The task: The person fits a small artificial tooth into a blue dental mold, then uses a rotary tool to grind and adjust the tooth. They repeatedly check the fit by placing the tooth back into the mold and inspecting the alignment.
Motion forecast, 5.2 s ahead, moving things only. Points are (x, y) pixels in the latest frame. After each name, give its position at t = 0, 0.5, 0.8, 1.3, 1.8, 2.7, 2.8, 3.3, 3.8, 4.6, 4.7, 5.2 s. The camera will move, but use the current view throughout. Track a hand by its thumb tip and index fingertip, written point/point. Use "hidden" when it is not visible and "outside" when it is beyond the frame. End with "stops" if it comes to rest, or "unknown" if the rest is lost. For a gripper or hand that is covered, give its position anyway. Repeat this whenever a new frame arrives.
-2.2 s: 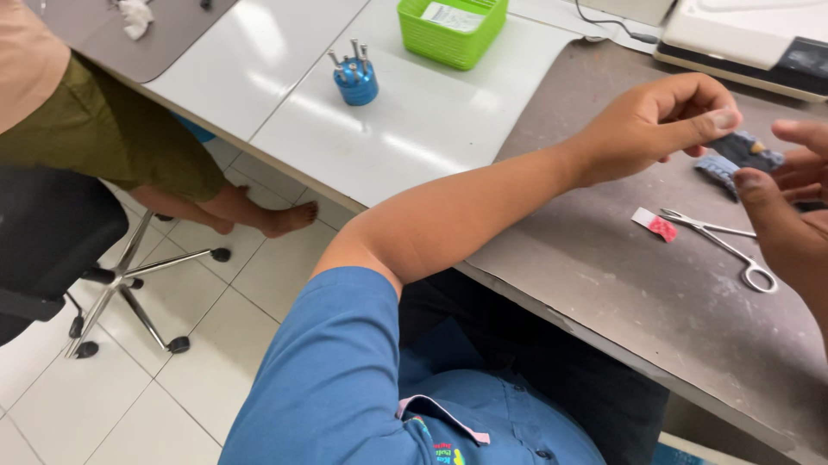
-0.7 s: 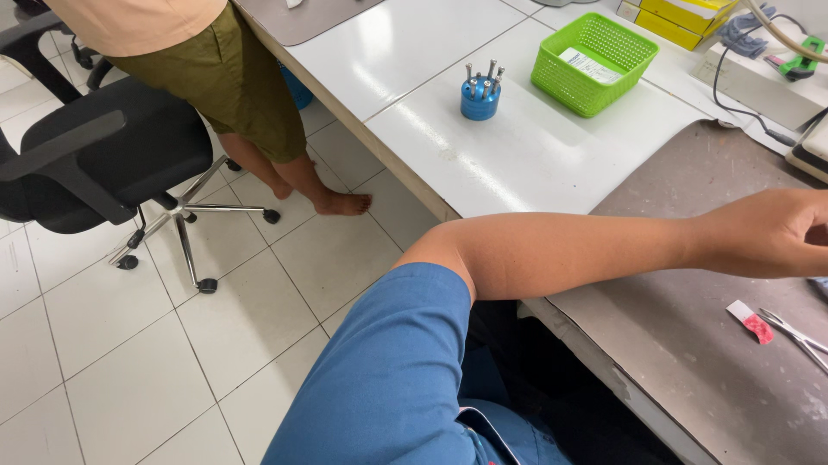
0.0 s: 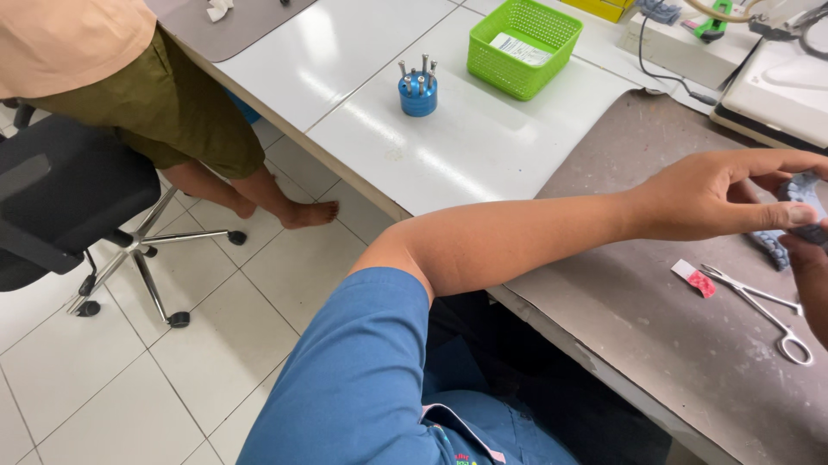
blue dental mold with artificial tooth: (805, 204) (798, 206) (794, 207) (792, 210) (793, 213) (789, 215) (788, 213) (796, 216) (796, 227) (774, 221) (774, 219) (775, 226)
left hand: (790, 223)/outside (791, 228)/outside (785, 229)/outside (779, 230)/(823, 181) (777, 232)/(827, 179) (785, 229)/(818, 191) (783, 228)/(819, 187) (786, 229)/(821, 192) (769, 241)/(806, 202) (749, 228)/(791, 181) (746, 223)/(787, 179) (741, 244)/(787, 190)
right hand: (782, 218)/(779, 218) (783, 252)/(810, 242) (782, 259)/(814, 243) (777, 261)/(812, 242) (776, 263)/(816, 244) (781, 258)/(814, 247) (779, 257)/(811, 245) (786, 257)/(817, 243) (798, 246)/outside (761, 258)/(800, 247) (759, 259)/(795, 246) (744, 264)/(787, 247)

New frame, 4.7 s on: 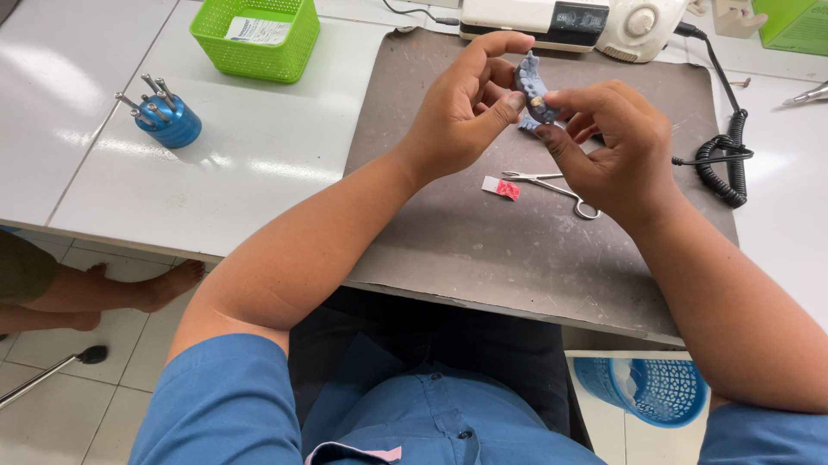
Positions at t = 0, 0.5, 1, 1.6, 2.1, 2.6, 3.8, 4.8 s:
black rotary handpiece: (606, 124) (606, 124) (606, 124) (606, 124) (606, 124) (606, 124) (606, 124) (582, 123)
left hand: (517, 101)/(526, 46) (519, 121)/(530, 57) (532, 134)/(537, 56) (535, 131)/(540, 53) (532, 132)/(538, 52) (531, 132)/(543, 53) (508, 123)/(531, 49) (515, 128)/(535, 55)
right hand: (538, 128)/(555, 104) (530, 139)/(549, 108) (529, 139)/(547, 108) (531, 140)/(549, 104) (533, 136)/(544, 133) (532, 140)/(546, 141) (584, 106)/(596, 83) (540, 123)/(560, 115)

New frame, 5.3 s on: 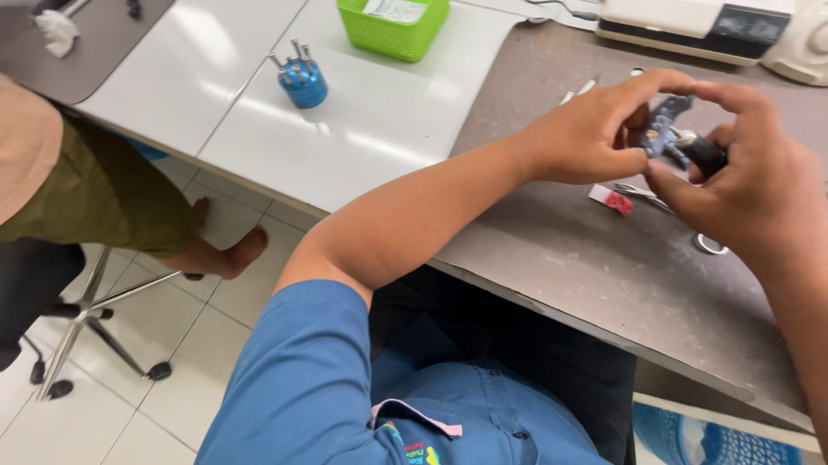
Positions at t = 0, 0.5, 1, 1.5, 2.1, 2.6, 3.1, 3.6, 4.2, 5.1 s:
blue dental mold with artificial tooth: (662, 127) (669, 119) (688, 118) (692, 115) (678, 142) (675, 145) (675, 146) (670, 146) (674, 146) (682, 151)
black rotary handpiece: (718, 160) (717, 156) (733, 148) (739, 148) (729, 161) (725, 162) (725, 161) (721, 163) (725, 163) (736, 195)
left hand: (645, 163)/(696, 87) (644, 158)/(697, 80) (660, 149)/(664, 114) (661, 140)/(658, 122) (648, 146)/(645, 136) (649, 149)/(644, 133) (647, 146)/(643, 133) (649, 143)/(645, 130) (651, 145)/(646, 132) (663, 144)/(679, 141)
right hand: (656, 173)/(711, 101) (658, 166)/(704, 94) (666, 157)/(728, 104) (668, 153)/(729, 109) (663, 155)/(705, 133) (654, 159)/(700, 147) (655, 162)/(700, 146) (650, 163)/(699, 148) (657, 163)/(701, 149) (661, 171)/(718, 161)

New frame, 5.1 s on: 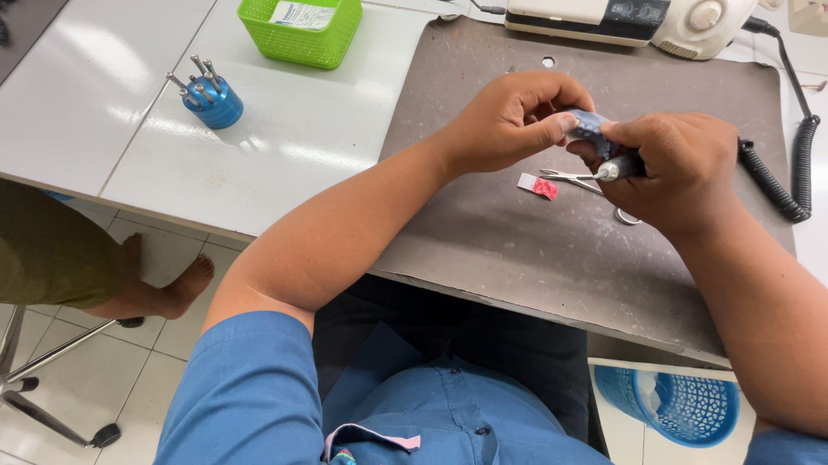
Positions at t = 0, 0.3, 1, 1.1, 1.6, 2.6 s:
blue dental mold with artificial tooth: (589, 128) (582, 130) (585, 119) (587, 115) (586, 109) (576, 99)
black rotary handpiece: (637, 164) (635, 157) (623, 167) (625, 160) (618, 153) (613, 130)
left hand: (572, 122)/(585, 118) (566, 137)/(580, 118) (581, 120)/(601, 85) (582, 116)/(601, 87) (580, 110)/(600, 72) (577, 106)/(598, 71)
right hand: (573, 148)/(620, 133) (576, 153)/(622, 125) (565, 169)/(614, 123) (564, 163)/(613, 115) (560, 154)/(611, 103) (563, 131)/(565, 105)

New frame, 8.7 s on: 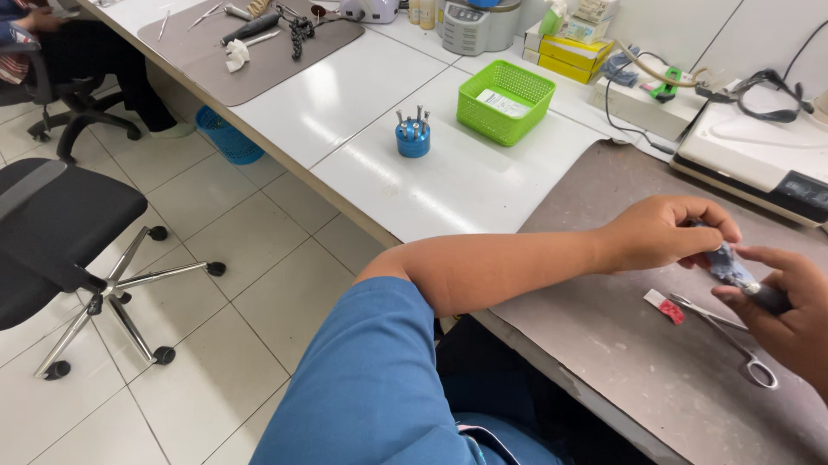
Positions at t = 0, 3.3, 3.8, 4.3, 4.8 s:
blue dental mold with artificial tooth: (719, 257) (626, 281) stops
black rotary handpiece: (772, 300) (783, 339) stops

